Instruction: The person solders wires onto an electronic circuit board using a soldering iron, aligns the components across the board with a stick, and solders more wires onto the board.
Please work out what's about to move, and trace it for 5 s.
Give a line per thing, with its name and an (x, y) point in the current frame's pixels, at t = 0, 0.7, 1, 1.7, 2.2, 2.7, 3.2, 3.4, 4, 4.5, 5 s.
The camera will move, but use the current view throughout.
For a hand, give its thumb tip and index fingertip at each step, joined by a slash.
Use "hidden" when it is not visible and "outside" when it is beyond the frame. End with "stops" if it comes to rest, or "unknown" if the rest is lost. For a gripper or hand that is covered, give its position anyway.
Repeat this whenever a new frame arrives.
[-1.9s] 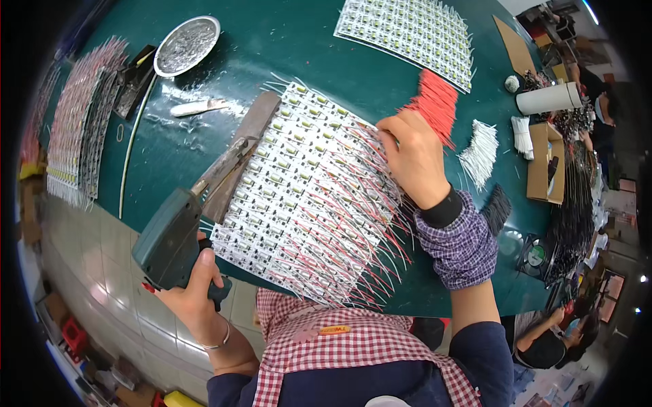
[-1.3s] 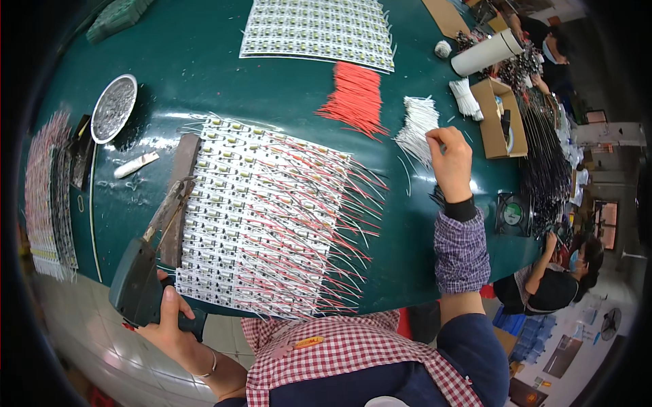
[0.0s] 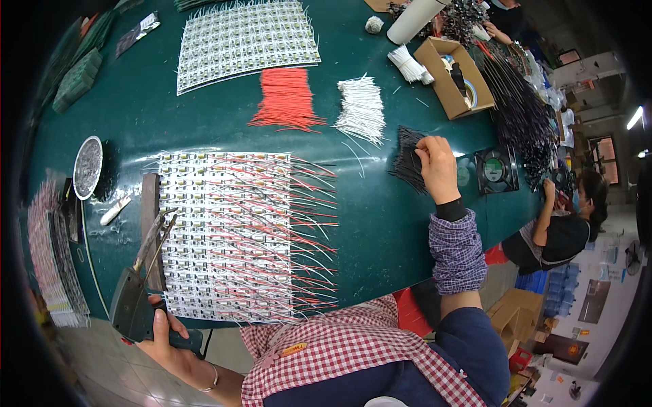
dark green soldering gun: (133, 298) (135, 299) (136, 294) (142, 290) (138, 255) (173, 232) (189, 226) (192, 225) (176, 241) (186, 244) (192, 242)
small bunch of short black wires: (414, 152) (415, 148) (417, 145) (336, 151) (217, 159) (218, 164) (218, 163) (218, 163) (218, 165) (217, 175) (216, 175)
left hand: (157, 311)/(145, 296) (157, 311)/(148, 298) (159, 308)/(145, 292) (168, 309)/(146, 284) (160, 277)/(148, 251) (193, 245)/(183, 238) (204, 242)/(194, 237) (205, 243)/(194, 243) (199, 254)/(188, 250) (204, 260)/(193, 252) (207, 258)/(198, 256)
right hand: (419, 151)/(422, 148) (423, 151)/(424, 147) (429, 152)/(424, 145) (354, 162)/(351, 159) (233, 155)/(222, 153) (238, 165)/(222, 158) unknown

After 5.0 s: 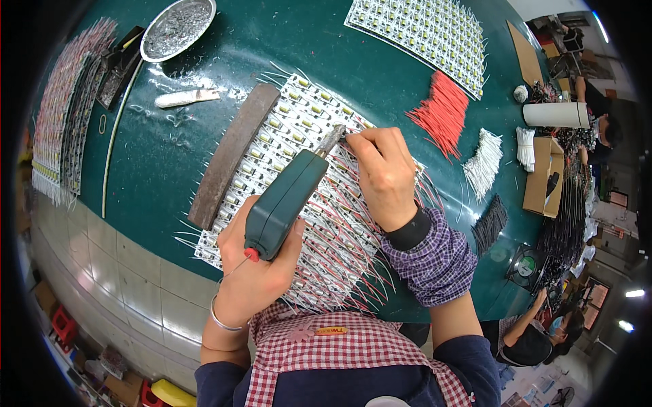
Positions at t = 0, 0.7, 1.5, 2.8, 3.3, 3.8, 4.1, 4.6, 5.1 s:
dark green soldering gun: (286, 197) (272, 203) (276, 216) (261, 233) (254, 234) (246, 242) (239, 242) (243, 236) (235, 238)
small bunch of short black wires: (346, 138) (345, 138) (338, 151) (331, 167) (331, 165) (328, 163) (350, 162) (464, 166) (422, 127)
left hand: (298, 225)/(286, 217) (291, 232)/(280, 218) (287, 240)/(276, 230) (275, 259)/(266, 243) (276, 259)/(266, 252) (271, 268)/(261, 260) (268, 272)/(250, 256) (264, 259)/(249, 238) (261, 264)/(242, 240)

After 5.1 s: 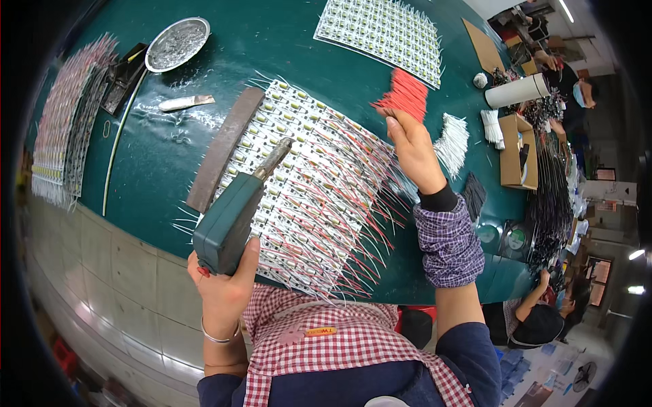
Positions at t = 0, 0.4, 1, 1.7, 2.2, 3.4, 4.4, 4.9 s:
dark green soldering gun: (229, 218) (234, 214) (237, 212) (228, 208) (232, 217) (254, 211) (246, 221) (249, 227)
small bunch of short black wires: (387, 115) (382, 107) (388, 131) (476, 198) (402, 126) (310, 152) (312, 153) (306, 163)
left hand: (253, 242)/(235, 220) (260, 240)/(239, 225) (263, 240)/(243, 224) (246, 231)/(232, 212) (252, 239)/(239, 221) (267, 232)/(257, 220) (263, 242)/(250, 226) (261, 246)/(252, 234)
right hand: (388, 122)/(379, 116) (394, 118)/(384, 107) (387, 137)/(391, 134) (476, 199)/(478, 197) (412, 137)/(407, 130) (328, 165)/(319, 151) (331, 166)/(322, 150) (326, 177)/(315, 162)

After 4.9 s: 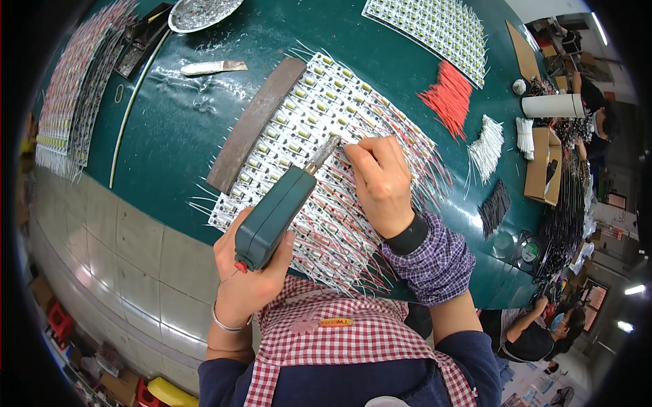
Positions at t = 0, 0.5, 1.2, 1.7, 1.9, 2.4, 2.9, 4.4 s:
dark green soldering gun: (275, 212) (274, 211) (260, 225) (267, 224) (268, 224) (263, 225) (269, 222) (261, 237)
small bunch of short black wires: (342, 148) (341, 146) (335, 160) (333, 159) (333, 159) (333, 159) (333, 159) (326, 171)
left hand: (286, 234)/(278, 220) (287, 234)/(279, 225) (278, 248)/(264, 231) (279, 246)/(270, 235) (278, 247)/(268, 239) (275, 246)/(266, 230) (279, 247)/(272, 235) (273, 259)/(263, 246)
right hand: (361, 164)/(353, 148) (360, 163)/(352, 148) (353, 176)/(344, 162) (352, 175)/(342, 161) (353, 175)/(342, 161) (351, 173)/(342, 162) (351, 173)/(342, 161) (344, 184)/(336, 176)

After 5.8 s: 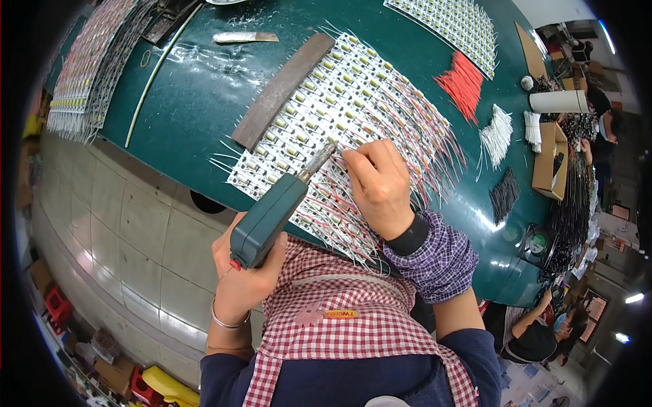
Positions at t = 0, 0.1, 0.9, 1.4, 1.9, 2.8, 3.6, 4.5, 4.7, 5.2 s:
dark green soldering gun: (269, 215) (262, 217) (258, 231) (251, 235) (238, 219) (244, 218) (240, 238) (260, 240) (256, 241) (247, 244)
small bunch of short black wires: (340, 153) (340, 153) (334, 164) (332, 163) hidden hidden hidden hidden hidden hidden
small bunch of short black wires: hidden hidden hidden hidden hidden (499, 194) (330, 179) (328, 178) (329, 177) (338, 182)
left hand: (281, 236)/(275, 224) (279, 238)/(271, 228) (273, 249)/(266, 237) (271, 254)/(261, 244) (260, 241)/(249, 220) (270, 241)/(256, 216) (258, 259)/(243, 234) (274, 258)/(266, 248) (274, 260)/(265, 251) (267, 262)/(259, 253)
right hand: (357, 166)/(350, 158) (356, 166)/(350, 157) (347, 176)/(342, 169) (346, 175)/(342, 169) (413, 187)/(417, 181) (502, 196)/(504, 195) (340, 189)/(340, 185) (340, 190)/(336, 185) (341, 189)/(337, 183) (350, 196)/(346, 191)

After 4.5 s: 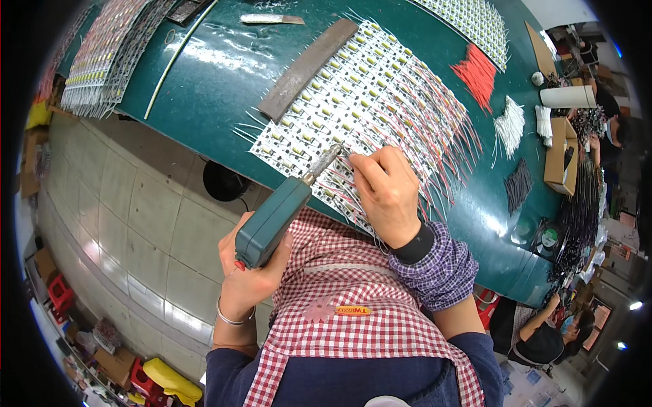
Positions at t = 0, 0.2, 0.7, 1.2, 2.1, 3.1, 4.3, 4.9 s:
dark green soldering gun: (274, 217) (269, 218) (259, 221) (258, 228) (253, 229) (256, 240) stops
small bunch of short black wires: (347, 155) (349, 154) (358, 159) (340, 168) (340, 165) (332, 177) (335, 174) (337, 173)
left hand: (287, 237)/(280, 226) (288, 239)/(278, 229) (280, 242)/(271, 231) (276, 248)/(266, 236) (274, 247)/(266, 236) (273, 259)/(264, 247) (277, 254)/(270, 243) (278, 254)/(270, 245)
right hand: (359, 169)/(356, 161) (360, 167)/(357, 159) (370, 175)/(367, 167) (352, 179)/(349, 172) (351, 177)/(348, 169) (342, 186)/(342, 180) (345, 186)/(344, 180) (346, 183)/(346, 178)

